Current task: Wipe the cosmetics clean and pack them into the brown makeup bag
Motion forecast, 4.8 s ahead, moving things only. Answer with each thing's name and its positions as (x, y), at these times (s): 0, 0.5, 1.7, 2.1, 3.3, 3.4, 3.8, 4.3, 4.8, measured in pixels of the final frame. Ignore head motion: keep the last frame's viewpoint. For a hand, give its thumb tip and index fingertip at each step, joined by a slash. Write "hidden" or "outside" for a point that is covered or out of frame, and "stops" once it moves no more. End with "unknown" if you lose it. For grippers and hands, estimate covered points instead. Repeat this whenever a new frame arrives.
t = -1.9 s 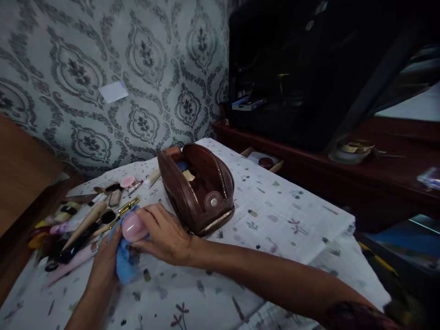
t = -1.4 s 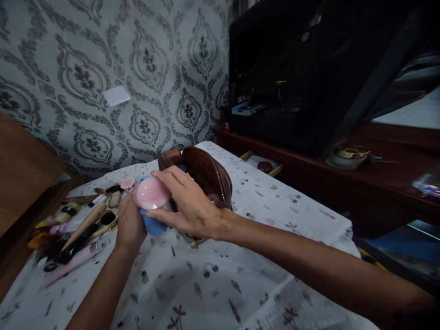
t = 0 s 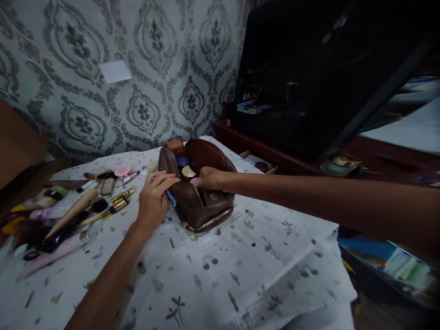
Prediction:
blue cleaning cloth: (171, 198) (172, 198) (173, 197) (176, 199) outside outside outside outside outside
red jar with gold band: hidden hidden hidden (6, 229) (18, 224) (18, 224) (13, 226) (4, 238) outside
left hand: (163, 188)/(182, 181) (163, 190)/(182, 180) (165, 190)/(183, 175) (165, 197)/(176, 173) (3, 230)/(27, 201) (5, 230)/(28, 202) (7, 230)/(18, 209) unknown
right hand: (192, 190)/(199, 187) (197, 189)/(199, 188) (210, 225)/(208, 217) (201, 218)/(193, 188) (153, 250)/(145, 256) (153, 251)/(145, 256) (151, 251)/(144, 259) stops

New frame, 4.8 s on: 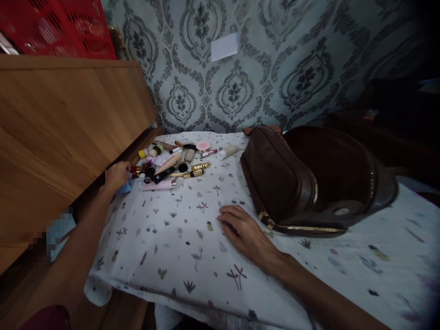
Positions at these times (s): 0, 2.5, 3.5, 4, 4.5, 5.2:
blue cleaning cloth: (125, 187) (157, 212) (203, 198) (218, 202) (211, 207) (203, 192)
red jar with gold band: (135, 171) (169, 203) (221, 213) (234, 203) (233, 204) (247, 193)
left hand: (126, 172)/(131, 170) (159, 201)/(165, 196) (207, 184)/(207, 177) (231, 218)/(231, 189) (215, 191)/(218, 181) (209, 189)/(204, 185)
right hand: (224, 221)/(216, 223) (222, 225)/(216, 226) (205, 224)/(210, 203) (224, 206)/(227, 198) (225, 204)/(223, 198) (241, 191)/(232, 193)

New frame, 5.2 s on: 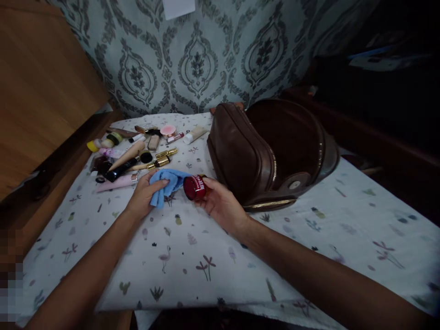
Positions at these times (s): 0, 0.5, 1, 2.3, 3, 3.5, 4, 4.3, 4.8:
blue cleaning cloth: (165, 184) (161, 186) (184, 198) (169, 193) (169, 191) (169, 190) (173, 200) (172, 206) (224, 186)
red jar with gold band: (195, 188) (183, 202) (196, 193) (184, 199) (185, 196) (190, 188) (195, 188) (197, 185) (284, 143)
left hand: (171, 180)/(166, 176) (167, 180)/(162, 173) (185, 197)/(192, 184) (178, 183)/(175, 187) (176, 180)/(173, 186) (178, 181)/(180, 183) (183, 187)/(178, 193) (189, 182)/(178, 193) (240, 153)/(228, 171)
right hand: (202, 178)/(195, 180) (182, 202)/(188, 185) (187, 203)/(190, 188) (180, 214)/(181, 190) (179, 209)/(184, 188) (186, 197)/(191, 181) (187, 201)/(194, 175) (189, 201)/(196, 170) (270, 167)/(297, 112)

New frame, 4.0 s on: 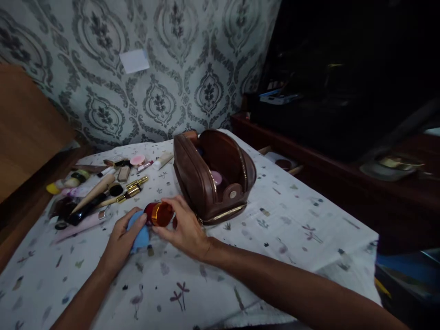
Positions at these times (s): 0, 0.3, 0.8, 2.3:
blue cleaning cloth: (139, 231) (135, 237) (168, 210) hidden
red jar with gold band: (159, 214) (158, 211) (195, 174) hidden
left hand: (148, 215)/(146, 222) (148, 211)/(143, 222) (173, 183)/(176, 196) (220, 233)/(222, 208)
right hand: (153, 229)/(157, 202) (151, 228)/(155, 198) (192, 191)/(198, 154) (226, 200)/(218, 189)

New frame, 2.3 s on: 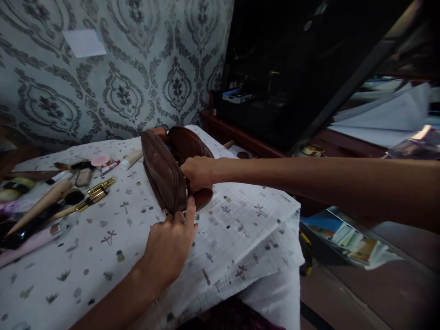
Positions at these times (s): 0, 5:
left hand: (189, 222)/(190, 200) (208, 263)/(220, 229)
right hand: (192, 192)/(186, 182) (168, 139)/(165, 138)

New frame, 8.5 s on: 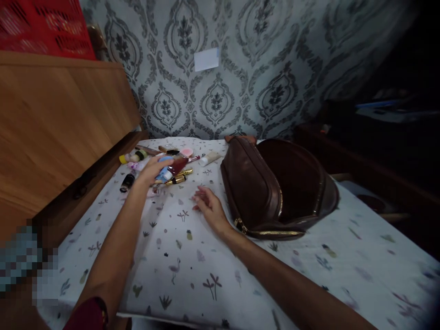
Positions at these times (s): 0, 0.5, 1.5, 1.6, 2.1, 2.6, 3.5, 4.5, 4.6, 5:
blue cleaning cloth: (164, 170) (180, 193) (190, 187) (186, 186) (187, 186) (191, 188) (186, 186) (181, 191) (182, 191) (196, 198)
dark red tube with white cap: (177, 167) (200, 196) (200, 197) (200, 195) (199, 196) (200, 199) (196, 196) (194, 200) (194, 200) (199, 204)
left hand: (174, 161)/(172, 162) (191, 183)/(187, 189) (190, 190)/(193, 187) (187, 186)/(189, 184) (187, 187)/(188, 184) (192, 192)/(195, 188) (185, 186)/(188, 183) (186, 190)/(190, 189) (186, 190)/(189, 189) (196, 198)/(201, 197)
right hand: (195, 198)/(194, 188) (202, 193)/(197, 184) (200, 208)/(203, 187) (201, 207)/(203, 188) (203, 208)/(204, 206) (203, 208)/(203, 205) (201, 202)/(203, 199) (200, 203)/(203, 199) (199, 203)/(203, 200) (199, 207)/(201, 201)

